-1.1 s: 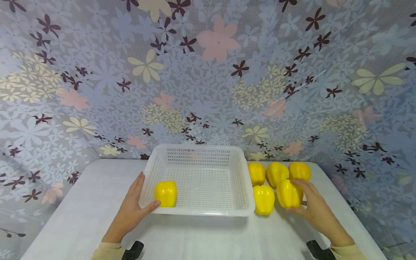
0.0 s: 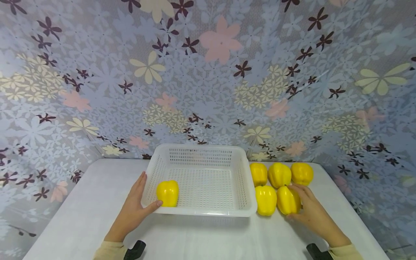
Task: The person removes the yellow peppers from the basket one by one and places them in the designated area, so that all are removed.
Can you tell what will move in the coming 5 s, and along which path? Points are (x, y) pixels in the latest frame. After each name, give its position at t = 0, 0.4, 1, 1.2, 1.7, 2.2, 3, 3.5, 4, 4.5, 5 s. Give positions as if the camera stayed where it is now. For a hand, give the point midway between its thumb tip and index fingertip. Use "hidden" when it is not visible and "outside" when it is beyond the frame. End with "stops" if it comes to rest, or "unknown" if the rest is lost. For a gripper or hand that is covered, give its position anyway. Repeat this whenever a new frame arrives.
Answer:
right hand: (291, 200) (290, 202) (289, 200) (290, 200) (290, 191) (272, 182) (225, 178) (202, 178) (187, 173) (176, 173) (171, 181)

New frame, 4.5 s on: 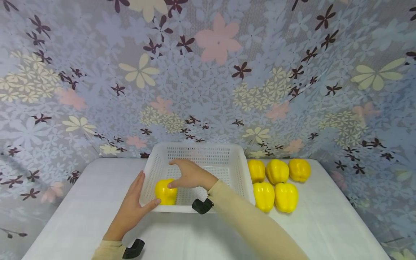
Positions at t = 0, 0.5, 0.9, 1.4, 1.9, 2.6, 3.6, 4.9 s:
yellow bell pepper: (166, 192) (166, 192) (166, 192) (166, 192) (165, 188) (169, 179) (191, 174) (228, 178)
right hand: (174, 173) (169, 182) (168, 190) (169, 191) (168, 186) (172, 177) (194, 171) (231, 176)

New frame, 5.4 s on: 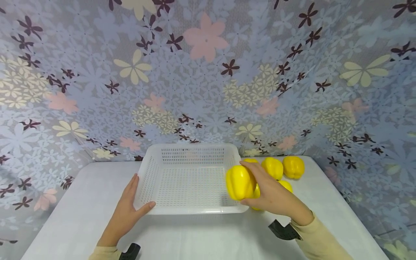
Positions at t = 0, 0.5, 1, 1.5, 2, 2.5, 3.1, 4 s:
yellow bell pepper: (240, 183) (256, 186) (274, 187) (286, 188) (296, 188) (305, 188) (306, 191) hidden
right hand: (245, 180) (260, 182) (277, 184) (291, 186) (299, 188) (307, 187) (309, 189) unknown

